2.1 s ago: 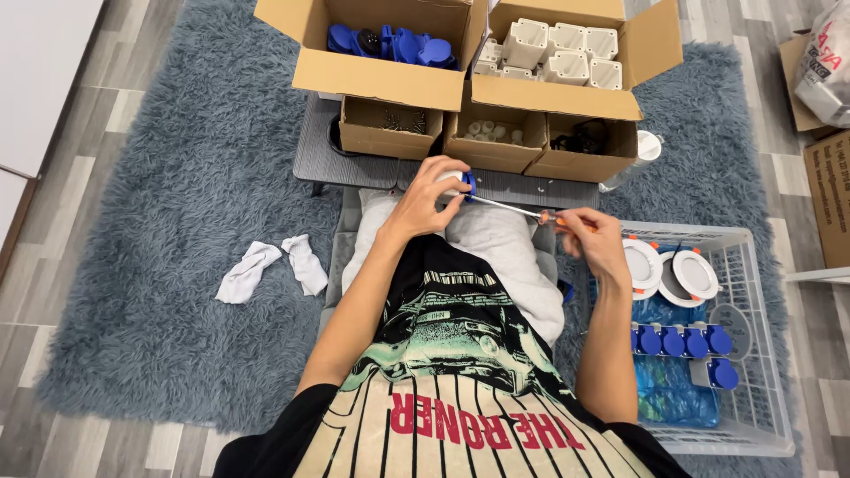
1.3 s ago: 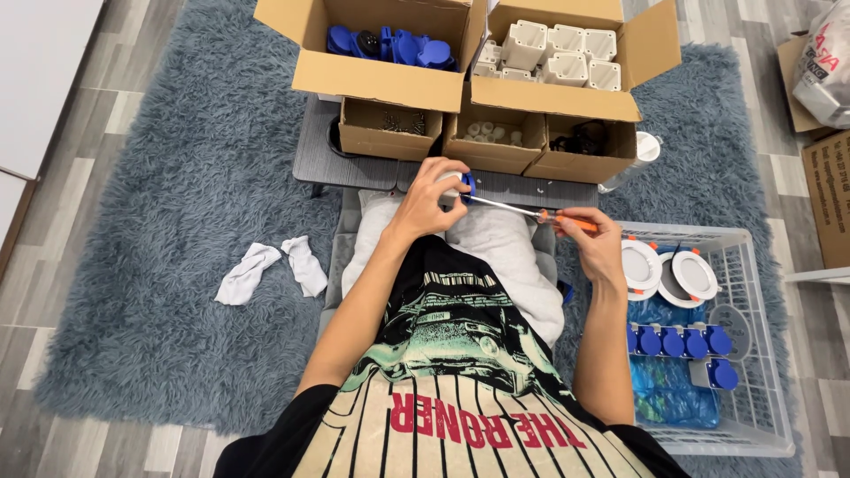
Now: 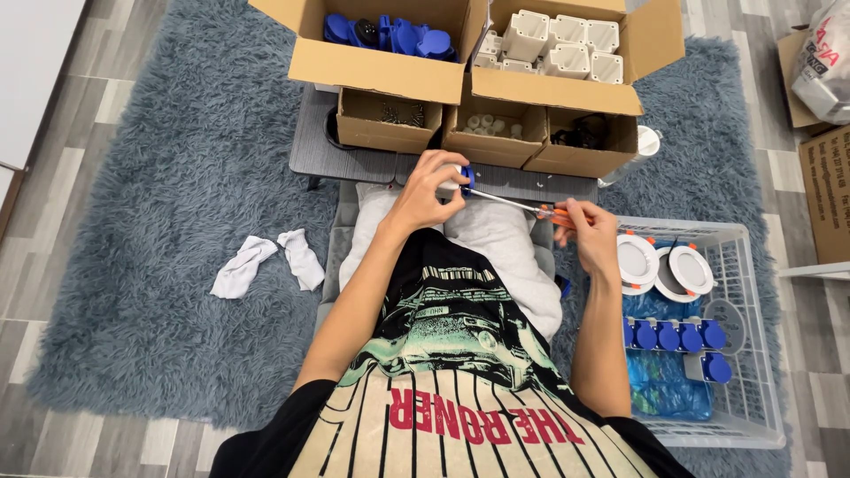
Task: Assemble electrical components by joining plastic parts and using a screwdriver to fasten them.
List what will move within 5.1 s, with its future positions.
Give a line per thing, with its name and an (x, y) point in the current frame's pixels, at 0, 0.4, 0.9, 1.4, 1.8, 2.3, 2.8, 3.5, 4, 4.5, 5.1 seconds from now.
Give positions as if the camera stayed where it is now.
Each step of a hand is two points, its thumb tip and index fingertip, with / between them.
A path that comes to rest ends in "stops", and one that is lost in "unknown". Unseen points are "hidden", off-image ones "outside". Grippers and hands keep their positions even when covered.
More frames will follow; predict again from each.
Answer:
orange-handled screwdriver: (534, 210) (533, 209) (534, 210) (543, 209) (539, 215) (478, 238) (464, 250) (459, 248) (457, 248) (457, 247) (480, 254)
blue socket cover with black terminal block: (467, 179) (468, 181) (468, 180) (466, 178) (466, 180) (468, 181) (467, 185) (465, 186) (455, 175) (457, 172) (470, 201)
left hand: (459, 193)/(466, 184) (459, 193)/(466, 184) (460, 193)/(466, 184) (472, 186)/(475, 175) (458, 168)/(460, 168) (406, 120)/(411, 124) (461, 201)/(479, 172) (463, 206)/(476, 176) (463, 201)/(471, 166) (466, 195)/(472, 163) (480, 221)/(475, 191)
right hand: (573, 199)/(560, 201) (579, 198)/(558, 203) (566, 214)/(566, 206) (579, 218)/(578, 211) (575, 224)/(572, 216) (503, 241)/(502, 232) (482, 264)/(481, 247) (467, 255)/(467, 247) (467, 253)/(467, 246) (467, 254)/(467, 246) (505, 205)/(502, 195)

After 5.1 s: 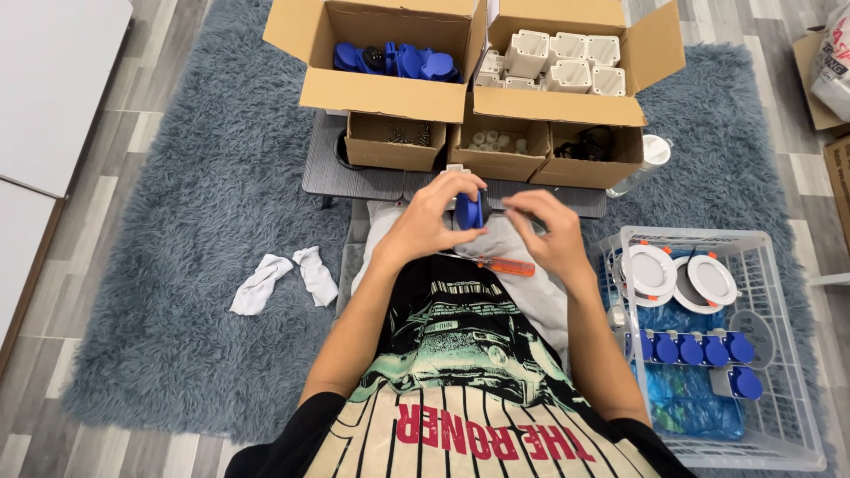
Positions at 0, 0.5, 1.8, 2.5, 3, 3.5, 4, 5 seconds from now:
orange-handled screwdriver: (483, 263) (483, 263) (483, 263) (513, 237) (509, 242) (509, 245) (504, 256) (483, 264)
blue socket cover with black terminal block: (471, 211) (481, 219) (427, 179) (410, 177) (412, 192) (409, 201) (414, 206) (403, 207)
left hand: (482, 230)/(474, 201) (493, 240)/(483, 209) (423, 184)/(422, 158) (380, 166)/(411, 156) (427, 185)/(435, 180) (439, 187)/(431, 188) (442, 188)/(435, 202) (433, 191)/(421, 208)
right hand: (507, 213)/(503, 204) (501, 196)/(492, 196) (504, 246)/(503, 241) (533, 258)/(525, 234) (529, 266)/(532, 244) (526, 263)/(529, 246) (533, 266)/(516, 267) (509, 268)/(491, 281)

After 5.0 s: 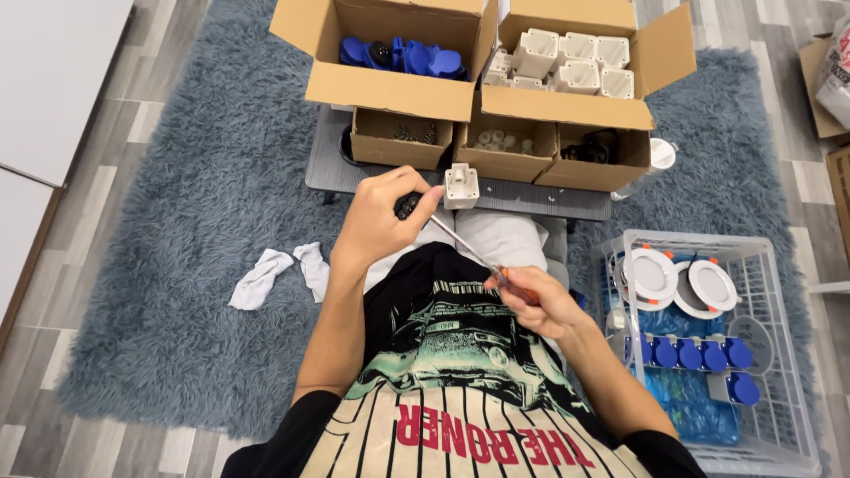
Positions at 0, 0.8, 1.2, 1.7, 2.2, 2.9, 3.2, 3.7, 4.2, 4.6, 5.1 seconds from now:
orange-handled screwdriver: (486, 264) (482, 258) (484, 260) (480, 273) (475, 262) (479, 260) (475, 261) (473, 252) (472, 253) (473, 262) (473, 262)
blue socket cover with black terminal block: (408, 204) (403, 196) (404, 194) (410, 200) (400, 192) (407, 190) (408, 187) (397, 184) (384, 174) (425, 196) (476, 219)
left hand: (439, 190)/(427, 207) (432, 177)/(422, 196) (431, 178)/(423, 197) (441, 182)/(431, 201) (435, 174)/(425, 193) (434, 174)/(422, 192) (429, 170)/(422, 191) (415, 168)/(413, 191) (414, 184)/(396, 164) (449, 220)/(445, 175) (480, 201)/(501, 203)
right hand: (511, 269)/(492, 281) (499, 278)/(490, 265) (494, 281)/(492, 265) (503, 278)/(482, 294) (499, 277)/(478, 278) (487, 281)/(491, 259) (495, 276)/(478, 269) (483, 270)/(479, 256) (482, 268)/(481, 253) (484, 261)/(481, 245) (475, 247)/(502, 198)

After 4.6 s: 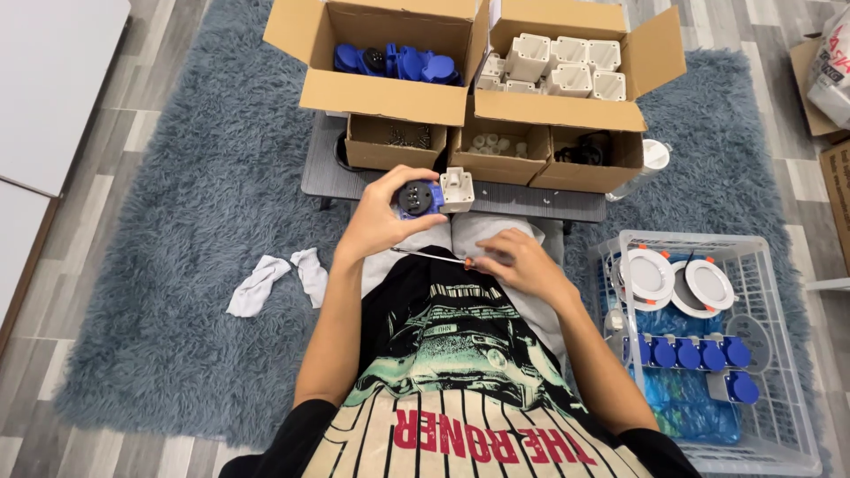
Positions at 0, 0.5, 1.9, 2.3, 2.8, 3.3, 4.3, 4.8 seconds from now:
blue socket cover with black terminal block: (420, 199) (471, 221) (479, 251) (476, 247) (484, 233) (488, 232) (481, 225) (485, 224)
left hand: (444, 222)/(438, 179) (474, 203)/(495, 205) (468, 218)/(492, 250) (470, 216)/(498, 230) (486, 234)/(493, 206) (497, 250)/(500, 214) (488, 248)/(488, 208) (486, 250)/(485, 201)
right hand: (481, 263)/(478, 247) (471, 249)/(496, 199) (496, 280)/(494, 231) (460, 258)/(489, 220) (467, 255)/(502, 217) (496, 239)/(504, 207) (504, 233)/(499, 206) (497, 239)/(501, 212)

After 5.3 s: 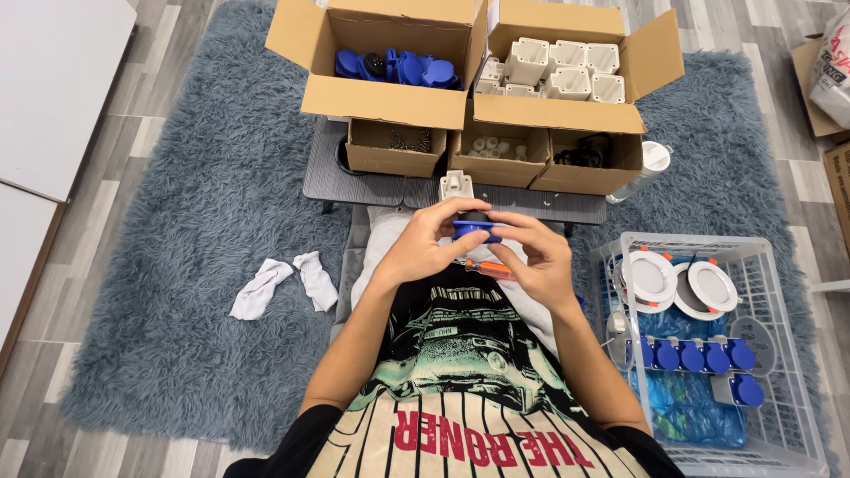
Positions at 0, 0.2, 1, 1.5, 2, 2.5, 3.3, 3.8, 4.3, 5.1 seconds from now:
blue socket cover with black terminal block: (477, 227) (477, 226) (483, 226) (475, 225) (480, 228) (481, 227) (477, 229) (473, 230) (475, 242) (461, 244)
left hand: (483, 237)/(488, 206) (489, 248)/(492, 210) (490, 255)/(483, 198) (485, 243)/(482, 204) (487, 249)/(483, 208) (486, 245)/(487, 209) (476, 241)/(474, 200) (472, 237)/(475, 209) (473, 265)/(474, 223) (461, 259)/(462, 224)
right hand: (488, 246)/(491, 230) (508, 233)/(502, 212) (487, 244)/(496, 212) (491, 243)/(495, 207) (483, 245)/(488, 215) (496, 238)/(496, 206) (481, 244)/(485, 217) (479, 251)/(486, 221) (479, 254)/(482, 227) (475, 262)/(481, 230)

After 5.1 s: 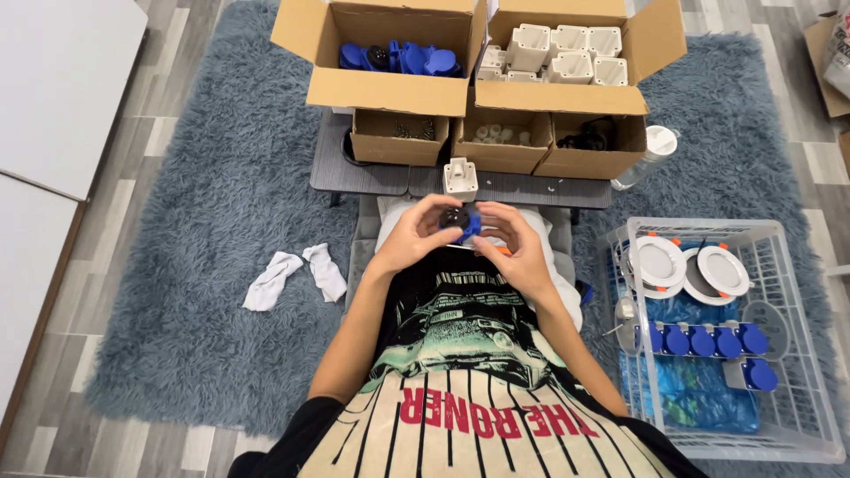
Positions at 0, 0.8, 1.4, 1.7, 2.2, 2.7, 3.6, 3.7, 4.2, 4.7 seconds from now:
left hand: (460, 237)/(460, 203) (442, 117)/(437, 105) (463, 195)/(447, 152) (465, 198)/(454, 152) (480, 201)/(463, 158) (476, 200)/(466, 160) stops
right hand: (473, 239)/(479, 207) (476, 263)/(472, 247) (490, 197)/(495, 173) (482, 197)/(487, 181) (495, 178)/(493, 177) (502, 174)/(501, 166) (490, 168)/(490, 162) (479, 169)/(477, 165) (470, 168)/(465, 166) (467, 172)/(462, 170)

